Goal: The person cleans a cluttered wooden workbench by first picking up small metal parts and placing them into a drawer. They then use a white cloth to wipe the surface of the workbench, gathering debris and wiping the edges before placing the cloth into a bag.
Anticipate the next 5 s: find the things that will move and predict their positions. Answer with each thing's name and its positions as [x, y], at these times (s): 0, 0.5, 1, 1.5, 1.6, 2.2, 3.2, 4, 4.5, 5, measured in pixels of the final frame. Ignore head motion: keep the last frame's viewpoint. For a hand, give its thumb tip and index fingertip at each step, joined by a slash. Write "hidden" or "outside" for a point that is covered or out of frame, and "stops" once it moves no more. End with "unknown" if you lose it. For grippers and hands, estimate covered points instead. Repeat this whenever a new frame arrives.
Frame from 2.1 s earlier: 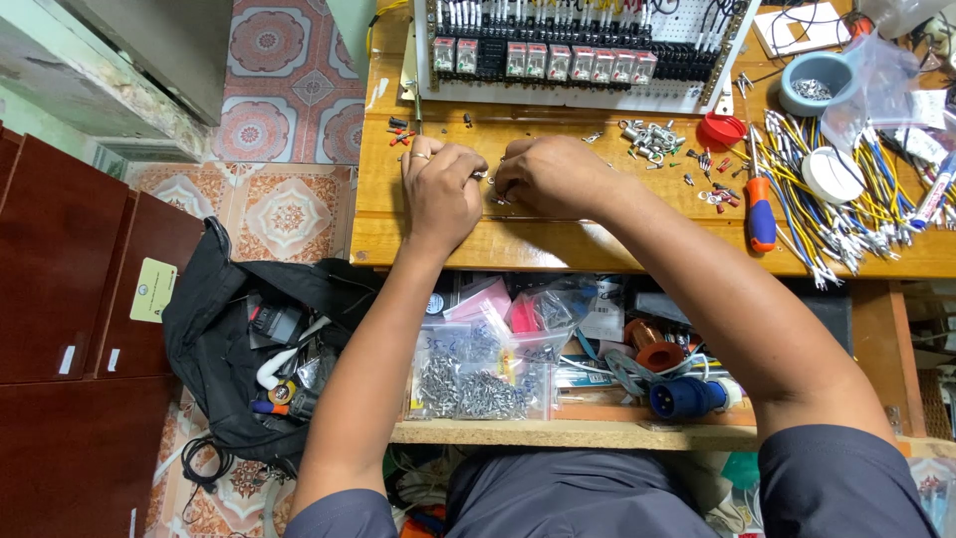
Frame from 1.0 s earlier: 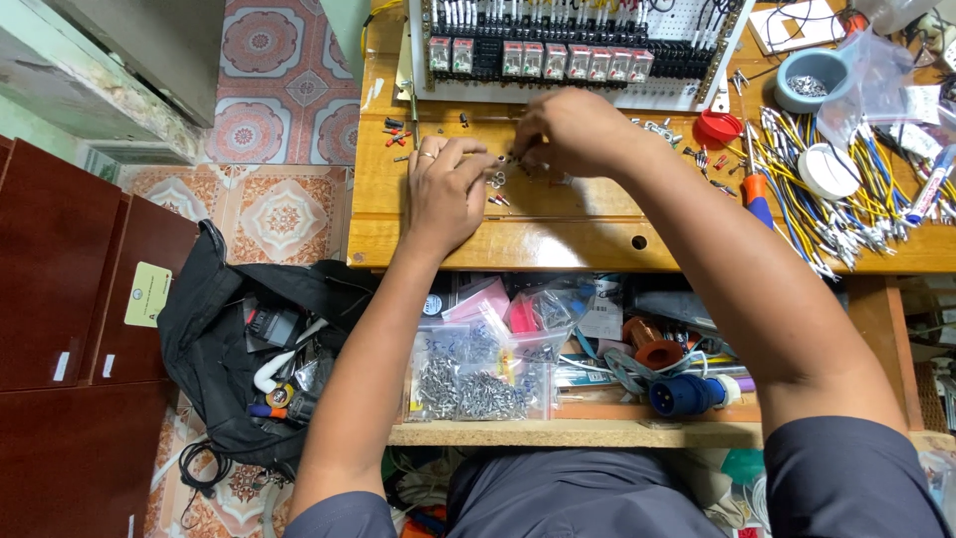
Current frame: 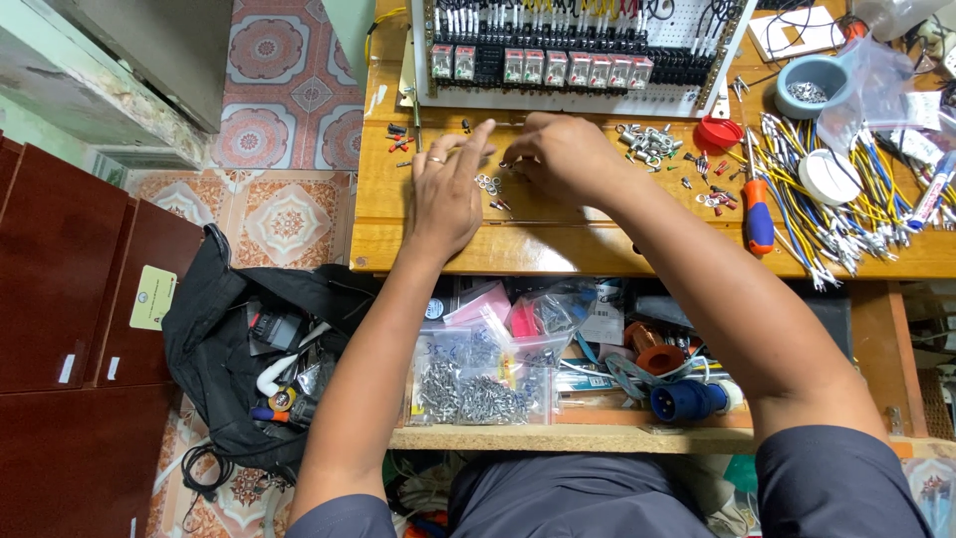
left hand: [457, 177]/[490, 121] [457, 168]/[482, 123] [499, 176]/[496, 167] [487, 163]/[490, 159] [483, 161]/[488, 157] [447, 152]/[467, 146] [441, 159]/[459, 148] [464, 168]/[469, 159] [486, 217]/[484, 211] [463, 191]/[458, 189]
right hand: [519, 170]/[516, 164] [499, 159]/[507, 153] [499, 169]/[505, 174] [515, 174]/[521, 167] [521, 168]/[527, 162] [508, 216]/[508, 206] [503, 199]/[501, 191] [525, 188]/[522, 177] [499, 179]/[496, 169] [493, 193]/[485, 170]

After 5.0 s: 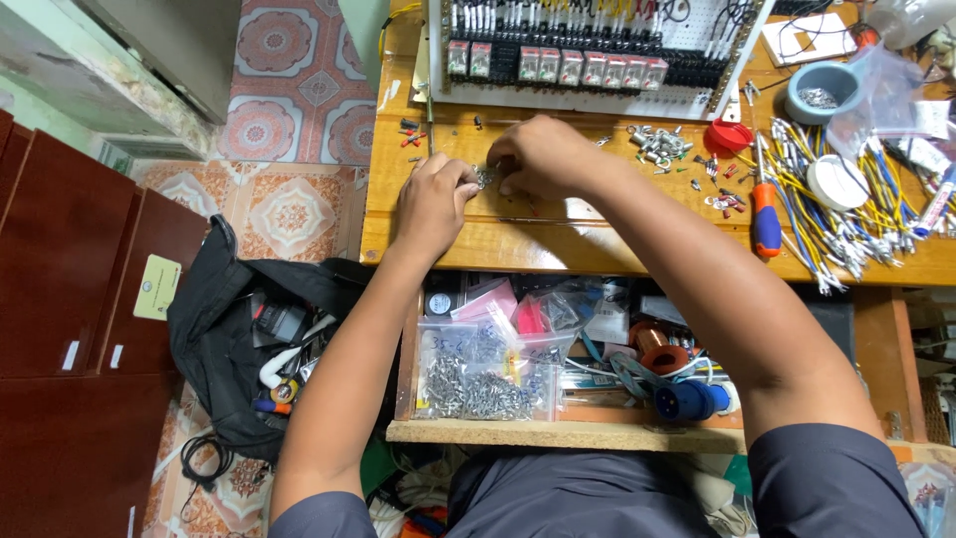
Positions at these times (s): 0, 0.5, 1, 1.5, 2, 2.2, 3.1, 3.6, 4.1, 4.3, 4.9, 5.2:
small pile of silver ring terminals: [485, 175] [479, 175] [484, 176] [484, 176] [484, 176] [484, 176] [481, 177] [478, 175] [461, 191] [448, 188] [418, 190] [395, 192]
left hand: [475, 188]/[470, 185] [465, 172]/[464, 168] [468, 175]/[463, 168] [474, 175]/[467, 168] [473, 176]/[468, 169] [474, 176]/[467, 170] [447, 163]/[446, 158] [433, 155]/[432, 151] [430, 155]/[430, 153] [388, 148]/[389, 146] [347, 166]/[372, 142] [351, 167]/[371, 141]
right hand: [505, 190]/[497, 168] [494, 185]/[484, 166] [531, 141]/[532, 142] [547, 174]/[563, 159] [548, 172]/[554, 163] [550, 174]/[561, 162] [502, 184]/[500, 171] [485, 198]/[475, 167] [462, 198]/[458, 177] [454, 201]/[452, 180] [424, 201]/[423, 186] [400, 198]/[400, 187]

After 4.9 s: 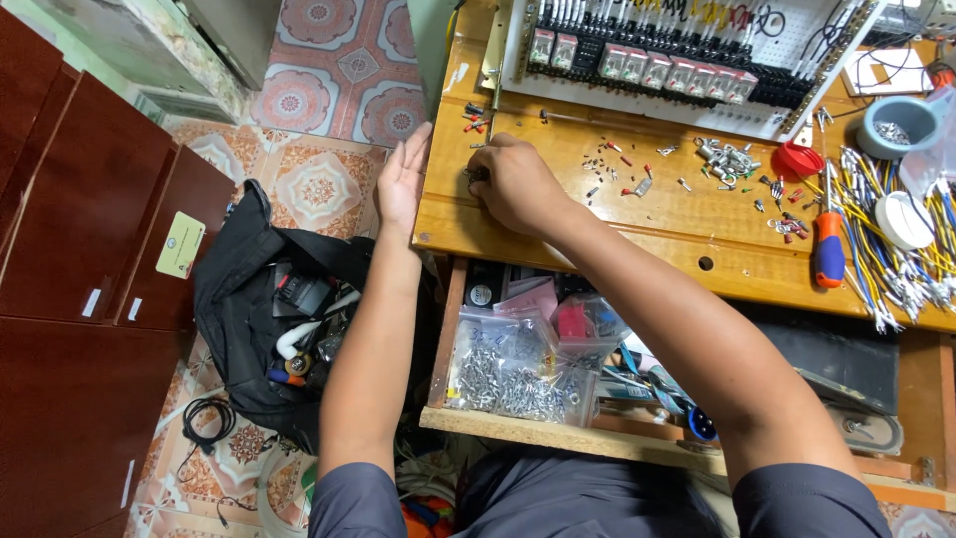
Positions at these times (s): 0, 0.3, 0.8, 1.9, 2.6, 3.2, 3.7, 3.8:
small pile of silver ring terminals: [471, 176] [447, 175] [414, 180] hidden hidden hidden hidden hidden
left hand: [401, 144]/[427, 123] [406, 145]/[428, 121] [399, 153]/[421, 151] outside outside stops
right hand: [475, 188]/[474, 173] [450, 182]/[451, 171] [409, 165]/[408, 162] [653, 340]/[640, 327] [618, 340]/[614, 339] [630, 335]/[620, 330] [635, 333]/[625, 328] [638, 332]/[626, 326]

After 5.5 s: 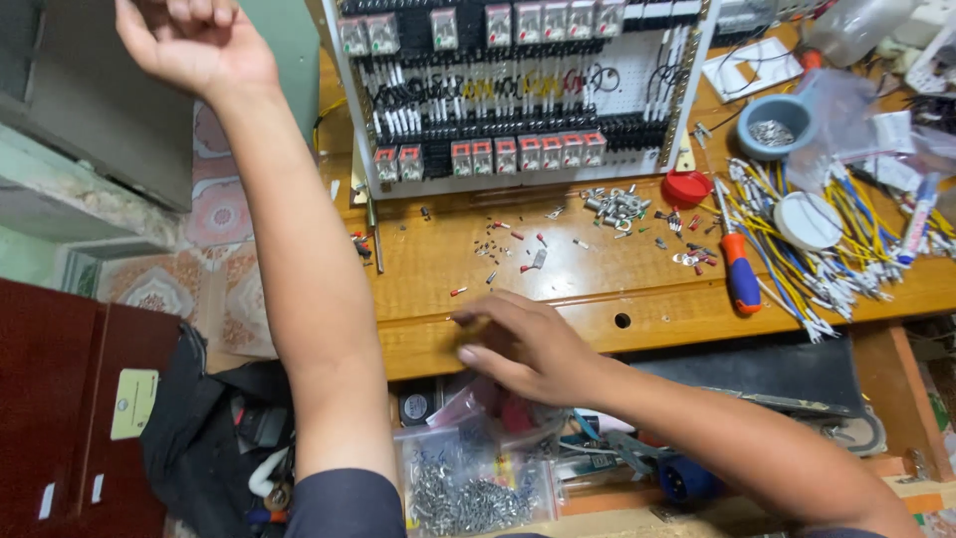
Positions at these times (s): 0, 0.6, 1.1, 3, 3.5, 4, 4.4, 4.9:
pink and white tissue pack: hidden hidden hidden hidden hidden hidden [578, 381] [533, 363]
right hand: [463, 354]/[455, 320] [395, 277]/[388, 273] [543, 185]/[525, 171] outside unknown

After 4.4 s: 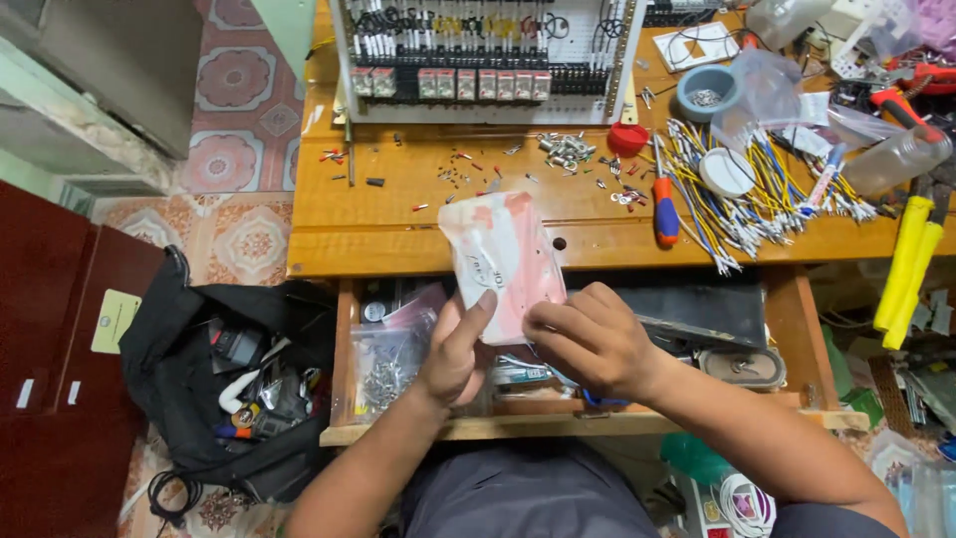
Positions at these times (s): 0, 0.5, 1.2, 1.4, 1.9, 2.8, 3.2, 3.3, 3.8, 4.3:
pink and white tissue pack: [503, 266] [477, 270] [465, 265] [470, 270] [475, 270] [619, 289] hidden hidden hidden hidden
white tissue cloth: hidden hidden [465, 242] [488, 241] [576, 220] [756, 309] [806, 247] [818, 231] [884, 148] [451, 328]
left hand: [484, 292]/[505, 274] [458, 304]/[476, 310] [434, 285]/[461, 272] [429, 285]/[473, 277] [436, 280]/[462, 274] [555, 320]/[566, 275] [427, 341]/[441, 353] [374, 333]/[390, 319] [453, 323]/[462, 288] [477, 356]/[476, 344]
right hand: [538, 334]/[532, 332] [495, 275]/[486, 260] [485, 263]/[486, 262] [524, 218]/[521, 220] [653, 150]/[650, 146] [686, 333]/[670, 317] unknown

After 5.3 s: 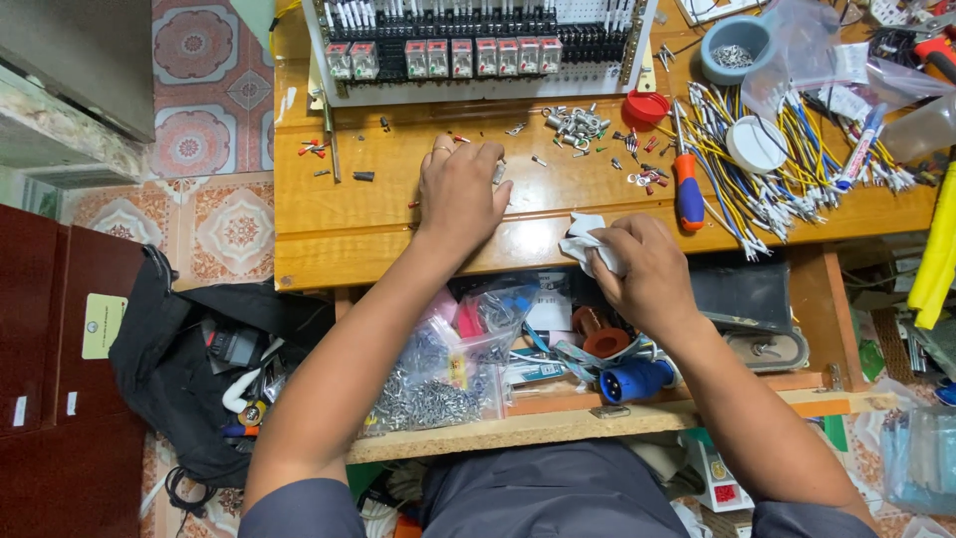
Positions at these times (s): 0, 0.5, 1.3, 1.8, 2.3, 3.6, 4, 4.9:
white tissue cloth: [589, 244] [588, 240] [589, 245] [584, 238] [531, 170] [478, 119] [472, 114] [409, 123]
small flat grey metal piece: [499, 172] [566, 178] hidden hidden hidden hidden hidden hidden
small red ferrules and debris: [462, 158] [462, 158] [462, 158] [462, 158] [462, 158] [436, 176] [434, 182] [414, 209]
left hand: [506, 188]/[499, 161] [564, 185]/[574, 154] [740, 7]/[746, 2] [568, 124]/[556, 76] [266, 407]/[262, 367] [304, 448]/[308, 400] [309, 444]/[312, 397] [319, 445]/[321, 394]
right hand: [595, 251]/[595, 236] [593, 249]/[596, 233] [579, 251]/[593, 238] [587, 251]/[593, 227] [530, 179]/[537, 174] [482, 121]/[482, 104] [494, 110]/[479, 98] [418, 132]/[408, 113]

